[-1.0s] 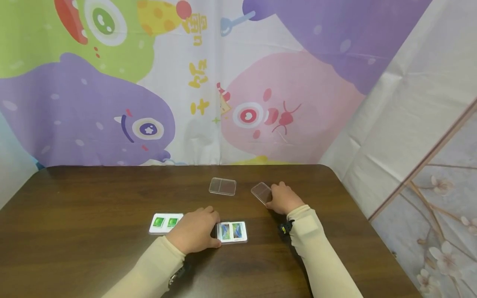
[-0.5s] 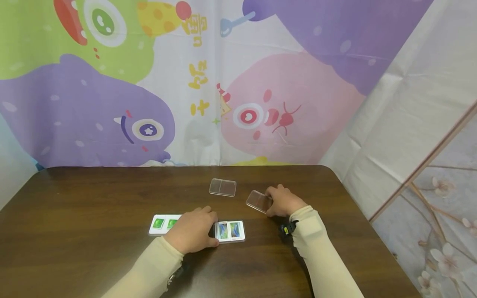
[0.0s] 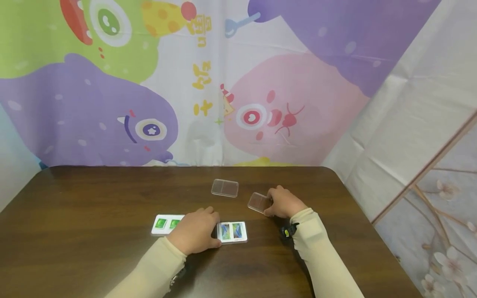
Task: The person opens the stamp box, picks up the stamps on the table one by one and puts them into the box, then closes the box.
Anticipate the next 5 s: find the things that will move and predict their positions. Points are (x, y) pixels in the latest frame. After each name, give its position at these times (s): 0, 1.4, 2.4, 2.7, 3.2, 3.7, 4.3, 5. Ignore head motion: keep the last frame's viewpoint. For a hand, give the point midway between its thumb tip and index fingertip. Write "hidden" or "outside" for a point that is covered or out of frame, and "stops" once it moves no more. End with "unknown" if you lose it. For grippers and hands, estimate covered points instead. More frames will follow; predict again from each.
clear plastic lid: (261, 204) (260, 204) (236, 214) (233, 221) (230, 228) stops
right hand: (263, 204) (262, 204) (240, 216) (236, 222) (234, 225) stops

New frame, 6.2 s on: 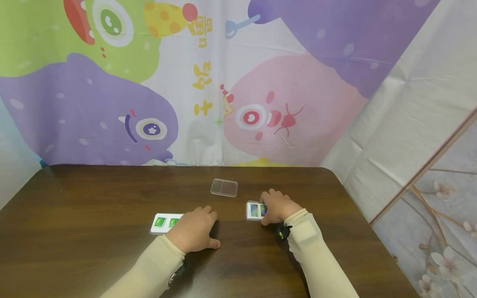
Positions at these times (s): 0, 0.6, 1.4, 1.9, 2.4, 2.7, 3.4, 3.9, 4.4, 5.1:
white box with green stamps: (167, 223) (167, 223) (168, 223) (174, 222) (187, 225) (200, 226) (213, 232) (213, 232) (213, 233) (216, 237)
clear plastic lid: (224, 188) (224, 188) (224, 188) (224, 188) (224, 188) (224, 188) (224, 188) (224, 188) (225, 191) (228, 208)
left hand: (216, 228) (215, 223) (160, 220) (168, 220) (181, 223) (192, 225) (201, 231) (201, 232) (202, 232) (204, 235)
right hand: (259, 210) (261, 208) (261, 206) (262, 206) (259, 208) (256, 209) (255, 207) (231, 202) (232, 204) (234, 215)

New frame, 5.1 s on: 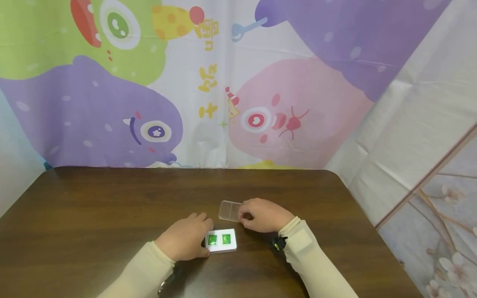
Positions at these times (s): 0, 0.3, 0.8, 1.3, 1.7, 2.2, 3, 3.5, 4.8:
clear plastic lid: (233, 211) (233, 211) (233, 211) (234, 212) (234, 213) (234, 213) (233, 216) (231, 212) (226, 228)
right hand: (239, 218) (238, 209) (239, 209) (240, 210) (237, 208) (235, 209) (234, 213) (233, 210) (229, 228)

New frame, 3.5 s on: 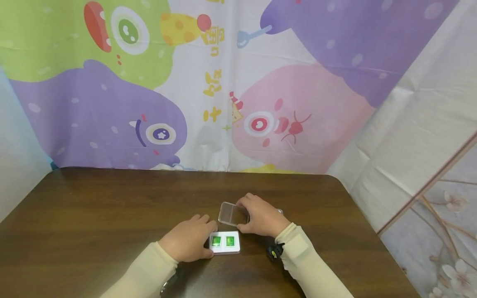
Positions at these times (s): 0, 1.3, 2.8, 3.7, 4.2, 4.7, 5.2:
white box with blue stamps: (279, 211) (279, 211) (279, 211) (279, 211) (279, 211) (270, 213) (267, 215)
clear plastic lid: (233, 214) (228, 231) (224, 239) stops
right hand: (235, 213) (231, 231) (226, 234) (237, 218) (250, 210) (258, 213) (256, 218)

